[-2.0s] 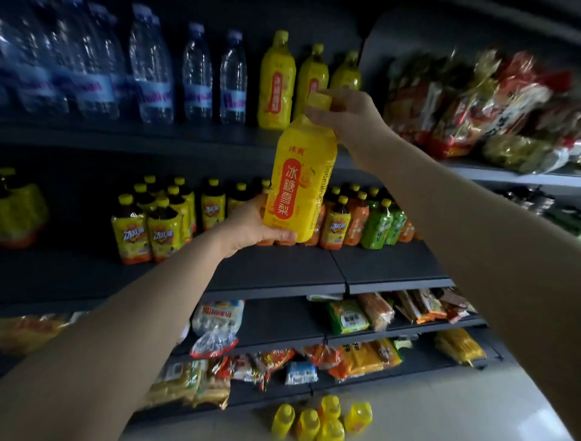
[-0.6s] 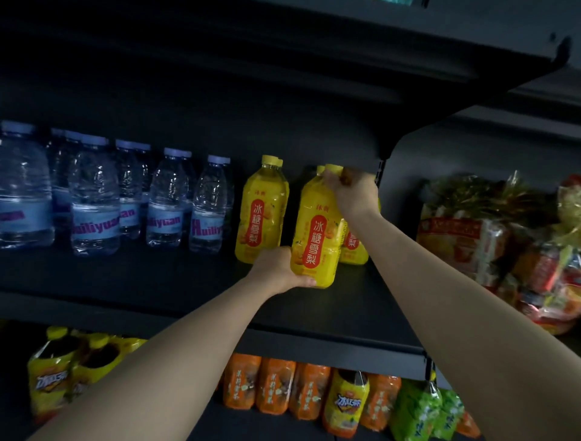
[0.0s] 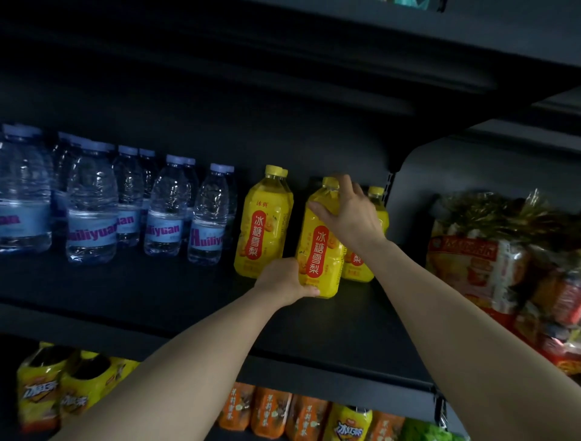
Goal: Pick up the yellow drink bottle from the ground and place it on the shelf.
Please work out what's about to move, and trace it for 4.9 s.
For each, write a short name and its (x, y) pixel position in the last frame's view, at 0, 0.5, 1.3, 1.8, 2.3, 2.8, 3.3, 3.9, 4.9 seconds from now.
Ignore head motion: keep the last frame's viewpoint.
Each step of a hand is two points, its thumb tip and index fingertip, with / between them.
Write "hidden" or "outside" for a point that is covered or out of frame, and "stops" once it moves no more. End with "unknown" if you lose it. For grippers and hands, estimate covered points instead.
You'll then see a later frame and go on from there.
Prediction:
left hand: (320, 290)/(300, 268) (322, 289)/(300, 270) (237, 309)/(231, 280) outside outside outside outside outside outside
right hand: (311, 201)/(334, 174) (313, 201)/(336, 173) (297, 263)/(317, 236) outside outside outside outside outside outside

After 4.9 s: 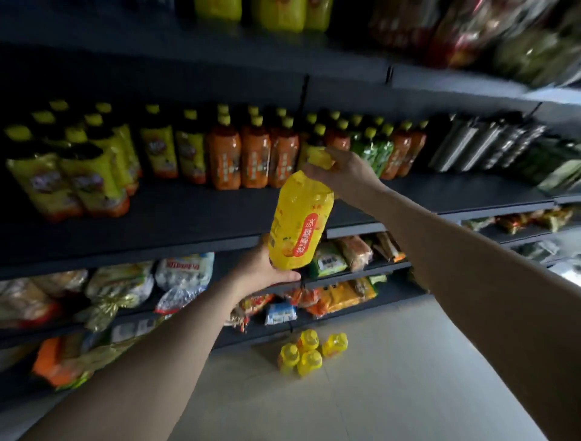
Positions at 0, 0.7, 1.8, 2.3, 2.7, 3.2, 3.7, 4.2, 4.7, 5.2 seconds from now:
yellow drink bottle with red label: (280, 13) (280, 13) outside outside outside outside outside stops
yellow drink bottle with red label: (300, 214) (332, 26) outside outside outside outside outside stops
left hand: (299, 279)/(289, 246) (343, 94)/(318, 81) outside outside outside (307, 1)/outside outside (256, 173)/(259, 143) (256, 327)/(256, 313) (266, 355)/(261, 345)
right hand: (301, 163)/(315, 154) outside outside outside outside outside outside (326, 146)/(332, 128) (302, 295)/(302, 287) (288, 344)/(291, 335)

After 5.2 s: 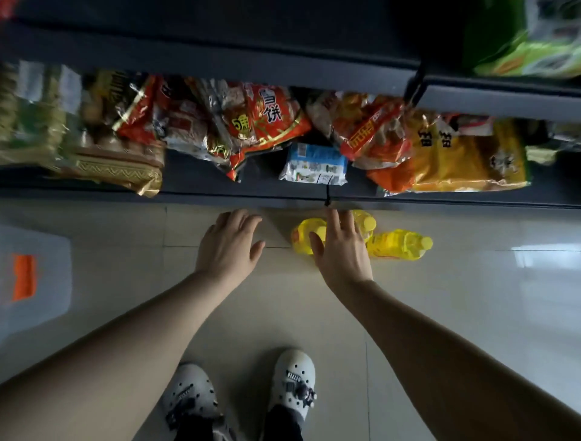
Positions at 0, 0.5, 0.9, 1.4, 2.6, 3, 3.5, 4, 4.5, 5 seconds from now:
yellow drink bottle with red label: (309, 235) (309, 235) (311, 235) (381, 176) hidden hidden hidden hidden hidden hidden
left hand: (261, 245)/(255, 222) (261, 227)/(259, 190) (251, 228)/(260, 188) (217, 286)/(222, 218) unknown
right hand: (313, 238)/(326, 221) (304, 231)/(321, 219) (313, 227)/(335, 224) (400, 151)/(440, 79) unknown

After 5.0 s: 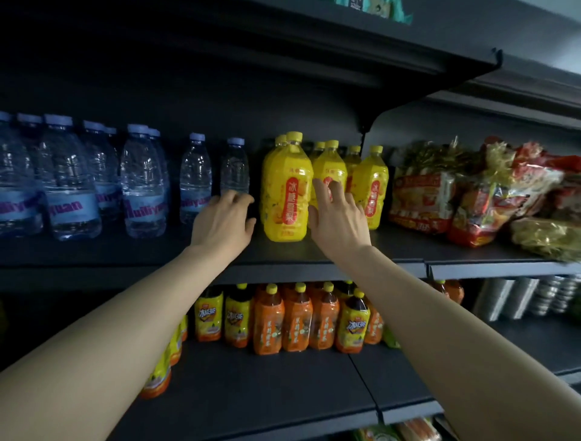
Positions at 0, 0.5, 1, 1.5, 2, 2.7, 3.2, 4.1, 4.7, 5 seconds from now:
yellow drink bottle with red label: outside outside outside outside outside outside outside (445, 267) (412, 182) (395, 194)
left hand: (255, 218)/(250, 198) (349, 291)/(343, 269) outside/(369, 429) outside outside outside outside (452, 345)/(418, 304) (416, 233)/(393, 216) (381, 233)/(353, 203)
right hand: (310, 207)/(318, 181) (388, 288)/(386, 260) outside/(399, 426) outside outside outside outside (440, 195)/(435, 199) (394, 144)/(414, 123) (383, 160)/(405, 143)

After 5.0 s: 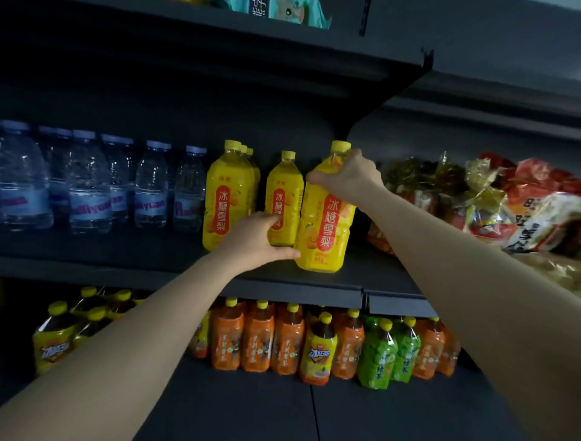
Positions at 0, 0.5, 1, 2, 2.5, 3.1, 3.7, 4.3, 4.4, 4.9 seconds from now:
yellow drink bottle with red label: (328, 210) (286, 208) stops
left hand: (301, 252)/(285, 217) (241, 233)/(234, 191) (248, 235)/(235, 180) (245, 236)/(233, 179) (232, 252)/(225, 207) (272, 413)/(275, 392) outside outside outside outside
right hand: (308, 172)/(347, 156) (267, 178)/(306, 155) (263, 193)/(303, 161) (265, 199)/(304, 164) (281, 221)/(301, 185) (322, 393)/(330, 377) outside outside outside outside

